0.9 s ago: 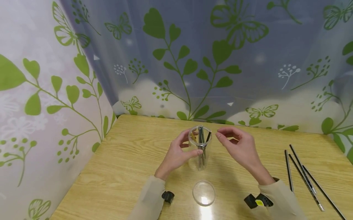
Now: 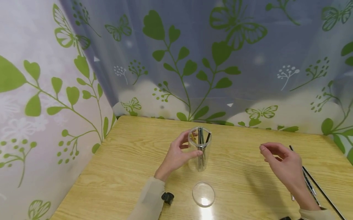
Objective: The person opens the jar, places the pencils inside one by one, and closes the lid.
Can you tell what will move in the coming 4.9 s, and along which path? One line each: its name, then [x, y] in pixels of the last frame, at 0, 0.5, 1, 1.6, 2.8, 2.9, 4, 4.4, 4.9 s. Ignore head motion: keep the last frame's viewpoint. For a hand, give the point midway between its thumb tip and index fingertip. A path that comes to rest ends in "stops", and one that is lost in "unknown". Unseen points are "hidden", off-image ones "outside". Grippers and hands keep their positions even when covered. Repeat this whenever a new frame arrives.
blue striped pencil: [288, 175] [288, 175] [288, 175] [288, 175] [288, 174] [289, 174] [281, 164] [284, 156] [274, 140]
right hand: [256, 145] [272, 153] [282, 160] [283, 162] [281, 163] [281, 162] [275, 148] [279, 140] [279, 127]

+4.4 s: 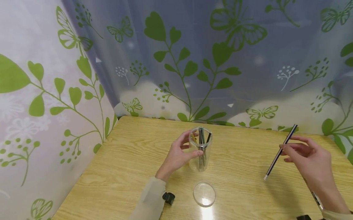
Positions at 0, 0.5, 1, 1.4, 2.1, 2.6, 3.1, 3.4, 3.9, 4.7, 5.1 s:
blue striped pencil: [281, 152] [278, 136] [264, 126] [253, 117] [235, 114] [225, 117] [214, 125] [210, 132] [207, 143] [204, 148] hidden
right hand: [279, 140] [279, 127] [267, 119] [256, 113] [238, 110] [227, 112] [215, 118] [211, 123] [209, 132] [210, 132] [217, 133]

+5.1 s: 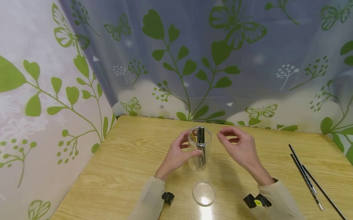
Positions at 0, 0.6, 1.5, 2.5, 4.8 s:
right hand: [217, 132] [232, 136] [259, 143] [296, 157] unknown

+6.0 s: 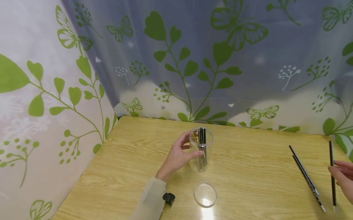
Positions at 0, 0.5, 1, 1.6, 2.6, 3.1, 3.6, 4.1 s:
black pencil: [333, 175] [321, 164] [309, 155] [285, 143] [258, 124] [247, 119] [230, 118] [220, 124]
right hand: [326, 161] [318, 155] [303, 150] [281, 140] [255, 125] [245, 120] [229, 119] [221, 121]

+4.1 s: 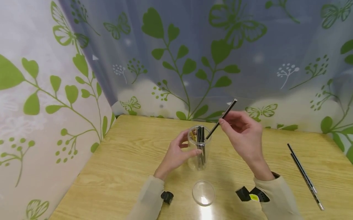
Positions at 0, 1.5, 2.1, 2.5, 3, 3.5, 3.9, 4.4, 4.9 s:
black pencil: [219, 123] [209, 135] [207, 137] [203, 146] hidden hidden hidden hidden hidden
right hand: [220, 120] [209, 128] [208, 129] [207, 130] [209, 130] [217, 132] [227, 136] [245, 140] [265, 145]

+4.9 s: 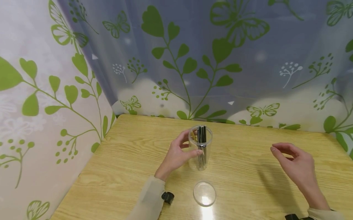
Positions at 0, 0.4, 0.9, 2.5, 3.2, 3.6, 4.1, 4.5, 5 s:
blue striped pencil: [304, 168] [304, 168] [304, 168] hidden [311, 169] [311, 166] [311, 164] [308, 157] [298, 150]
right hand: [267, 145] [283, 153] [300, 158] unknown

